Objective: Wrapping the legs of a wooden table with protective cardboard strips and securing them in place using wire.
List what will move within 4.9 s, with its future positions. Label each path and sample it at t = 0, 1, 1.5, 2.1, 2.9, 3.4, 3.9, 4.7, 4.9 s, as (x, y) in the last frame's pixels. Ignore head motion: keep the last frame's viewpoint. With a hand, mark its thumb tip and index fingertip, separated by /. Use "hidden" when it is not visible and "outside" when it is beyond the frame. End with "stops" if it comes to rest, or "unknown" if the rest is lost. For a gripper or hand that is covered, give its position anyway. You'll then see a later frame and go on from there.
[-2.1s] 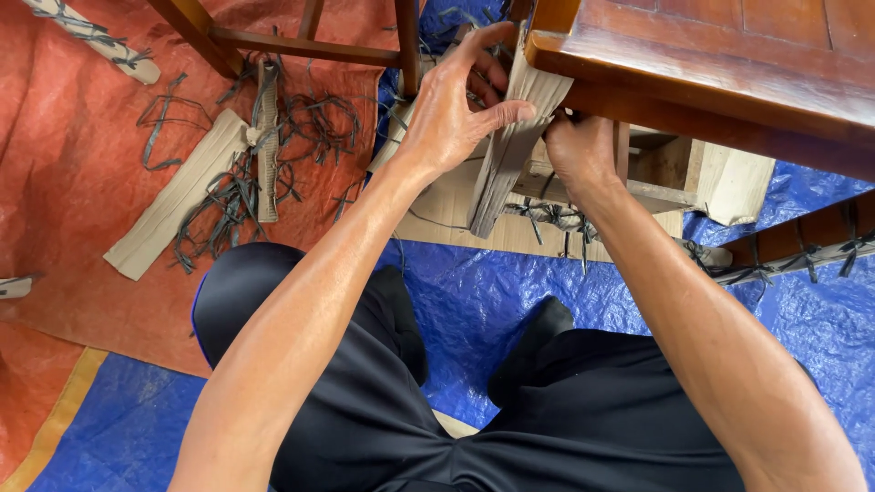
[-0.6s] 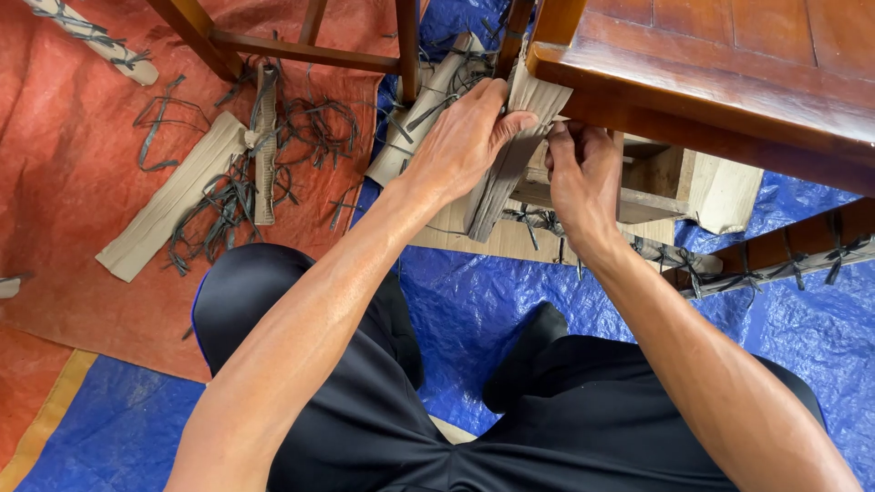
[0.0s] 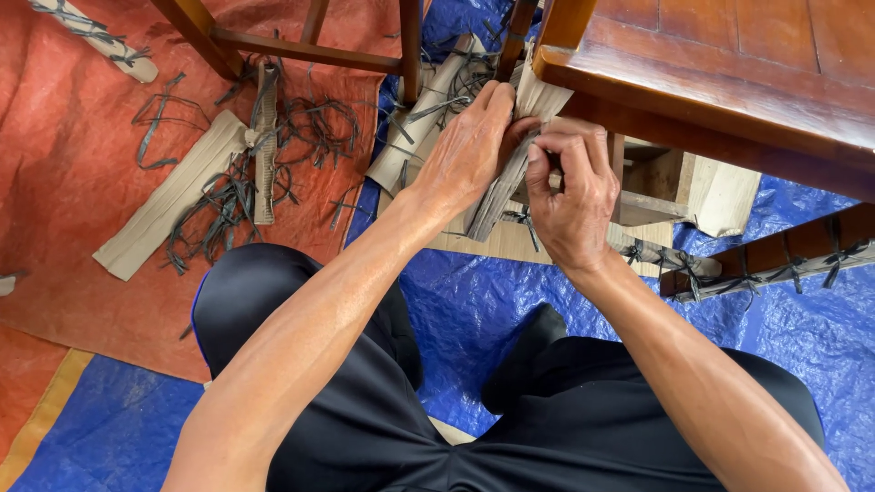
folded cardboard strip: (515, 153) (473, 171) stops
dark grey wire tie: (533, 135) (508, 136) (526, 110) (505, 120) (508, 121) (505, 136) (505, 113) (506, 137) (516, 133)
left hand: (525, 121)/(506, 112) (513, 167)/(499, 173) (473, 107)/(496, 94) (502, 124)/(493, 119) (470, 83)/(472, 94) (491, 148)/(486, 149) (492, 110)/(493, 104) (502, 128)/(500, 116) (503, 123)/(500, 118)
right hand: (538, 143)/(546, 143) (515, 128)/(514, 116) (506, 127)/(514, 127) (517, 139)/(518, 130) (544, 149)/(545, 144) (514, 120)/(523, 112) (505, 131)/(510, 123) (519, 131)/(518, 121) (519, 123)/(522, 116)

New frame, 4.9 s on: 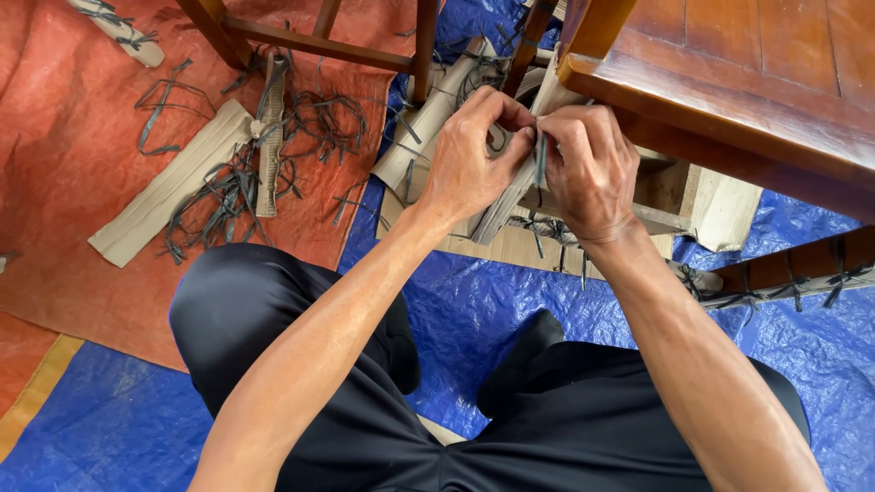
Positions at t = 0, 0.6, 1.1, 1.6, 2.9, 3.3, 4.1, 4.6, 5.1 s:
dark grey wire tie: (539, 139) (537, 127) stops
dark grey wire tie: (459, 236) (459, 236) (459, 236) (459, 236) (436, 226) (445, 241) (553, 250) (583, 132) (522, 113)
left hand: (526, 129)/(522, 124) (522, 110)/(525, 115) (502, 96)/(506, 99) (500, 91)/(503, 95) (424, 222)/(418, 208) (432, 228)/(415, 215) (541, 301)/(549, 271) (491, 112)/(540, 55) (508, 104)/(513, 104)
right hand: (542, 130)/(547, 123) (536, 140)/(549, 137) (559, 155)/(570, 159) (574, 162)/(585, 165) (595, 270)/(606, 254) (575, 263)/(584, 243) (556, 215)/(549, 215) (575, 135)/(567, 134) (592, 155)/(584, 137)

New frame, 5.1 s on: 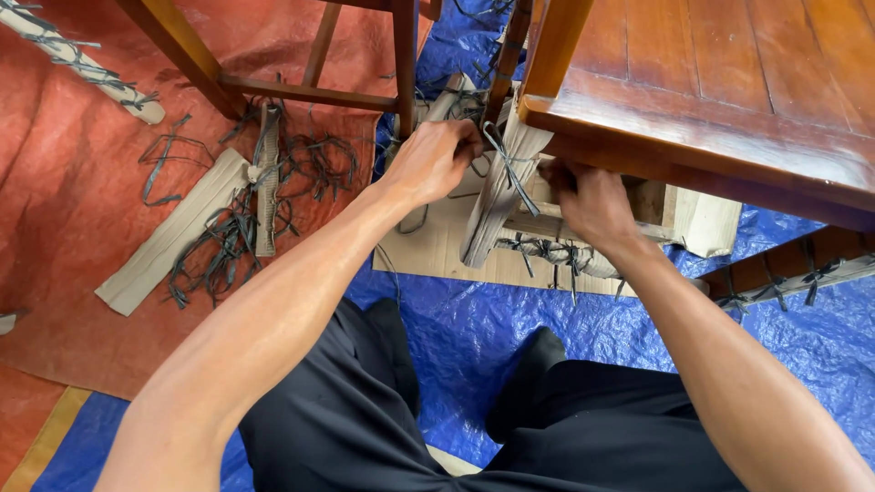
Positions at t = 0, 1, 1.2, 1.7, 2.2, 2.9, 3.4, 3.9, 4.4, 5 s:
dark grey wire tie: (479, 159) (480, 206) (483, 205) (484, 207) (486, 216) (491, 197) (494, 187) (497, 182) (496, 188) (498, 199)
left hand: (471, 147)/(476, 146) (467, 212)/(464, 208) (471, 227)/(470, 220) (485, 246)/(478, 242) (470, 202)/(488, 189) (467, 174)/(471, 186) (447, 139)/(453, 153) (449, 139)/(452, 155) (479, 186)/(472, 183) (486, 184)/(494, 198)
right hand: (562, 185)/(553, 168) (485, 220)/(495, 219) (486, 207)/(495, 200) (494, 208)/(497, 191) (501, 224)/(489, 208) (503, 219)/(507, 213) (531, 214)/(535, 222) (514, 199)/(518, 205) (507, 205)/(508, 209) (485, 209)/(475, 217)

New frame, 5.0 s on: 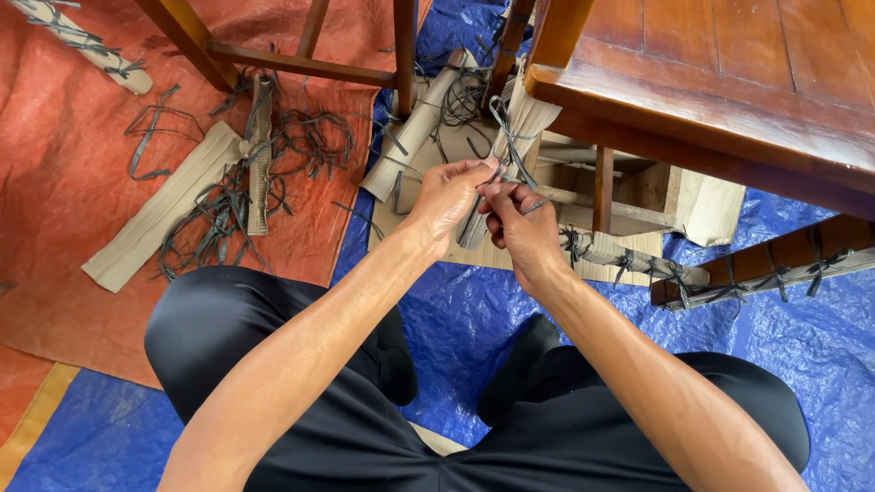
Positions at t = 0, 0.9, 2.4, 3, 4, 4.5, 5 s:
dark grey wire tie: (503, 178) (500, 167) (504, 164) (505, 162) (507, 159) (504, 148) (504, 148)
dark grey wire tie: (366, 220) (366, 220) (366, 220) (366, 220) (366, 220) (366, 220) (434, 253)
left hand: (491, 162)/(499, 178) (491, 165)/(494, 172) (490, 169)/(488, 162) (485, 162)/(484, 158) (471, 143)/(470, 139) (422, 231)/(419, 222) (440, 260)/(425, 245)
right hand: (490, 188)/(479, 196) (504, 170)/(497, 176) (519, 158)/(509, 164) (528, 160)/(530, 163) (553, 162)/(550, 170) (541, 209)/(549, 209) (514, 229)/(508, 231)

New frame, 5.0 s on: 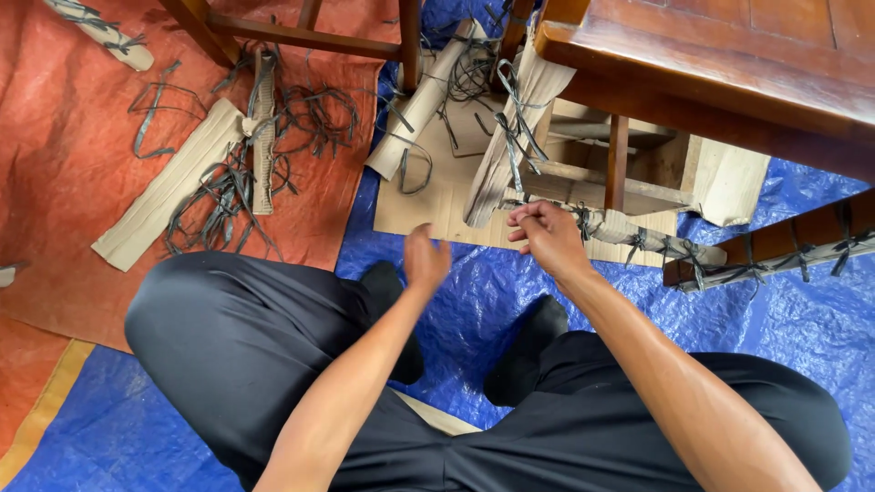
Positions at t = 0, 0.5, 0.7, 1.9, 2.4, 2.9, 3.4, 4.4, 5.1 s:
dark grey wire tie: (435, 241) (480, 225) (483, 195) (497, 102) (492, 148) (479, 144) (485, 162) (501, 154) (491, 140)
left hand: (447, 244)/(432, 228) (475, 236)/(481, 225) (469, 205)/(475, 189) (469, 114)/(471, 112) (463, 155)/(461, 153) (465, 181)/(461, 180) (482, 189)/(475, 187) (477, 138)/(482, 151) (453, 110)/(455, 128)
right hand: (524, 214)/(518, 215) (495, 246)/(484, 221) (489, 225)/(480, 219) (553, 158)/(541, 146) (496, 212)/(495, 202) (489, 177)/(494, 167) (489, 185)/(485, 162) (513, 175)/(519, 172) (512, 166)/(532, 160)

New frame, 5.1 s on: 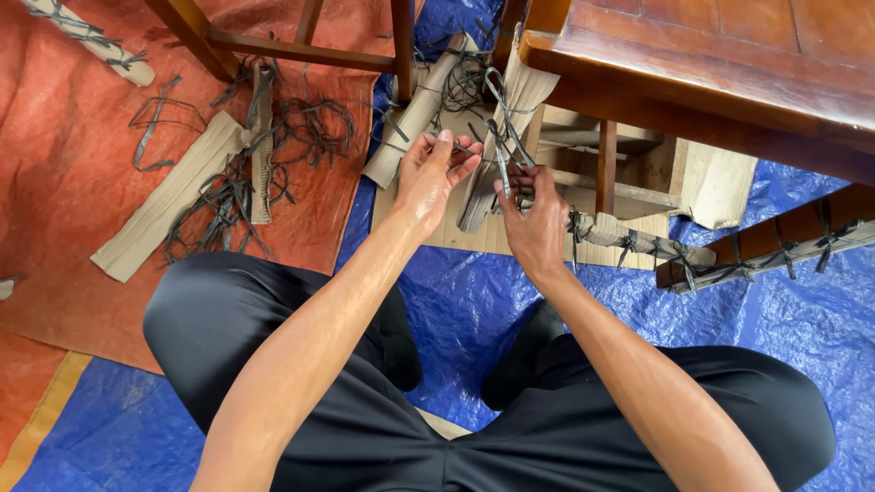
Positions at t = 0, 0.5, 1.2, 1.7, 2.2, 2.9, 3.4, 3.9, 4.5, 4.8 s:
dark grey wire tie: (481, 160) (492, 167) (484, 181) (489, 171) (489, 171) (496, 172) stops
dark grey wire tie: (404, 171) (404, 171) (404, 171) (404, 171) (404, 171) (404, 171) (404, 175) (430, 263) (517, 291) (611, 239)
left hand: (445, 131)/(447, 147) (479, 156)/(476, 154) (483, 164)/(489, 172) (480, 168)/(478, 165) (482, 172)/(478, 167) (417, 190)/(418, 180) (429, 234)/(423, 210) (468, 310)/(472, 307) (479, 331)/(483, 330) (445, 292)/(446, 287)
right hand: (503, 183)/(521, 176) (514, 175)/(517, 190) (482, 188)/(476, 195) (496, 174)/(491, 178) (496, 166)/(488, 174) (503, 251)/(498, 254) (479, 336)/(478, 332) (504, 294)/(494, 297) (520, 262)/(515, 248) (599, 223)/(599, 214)

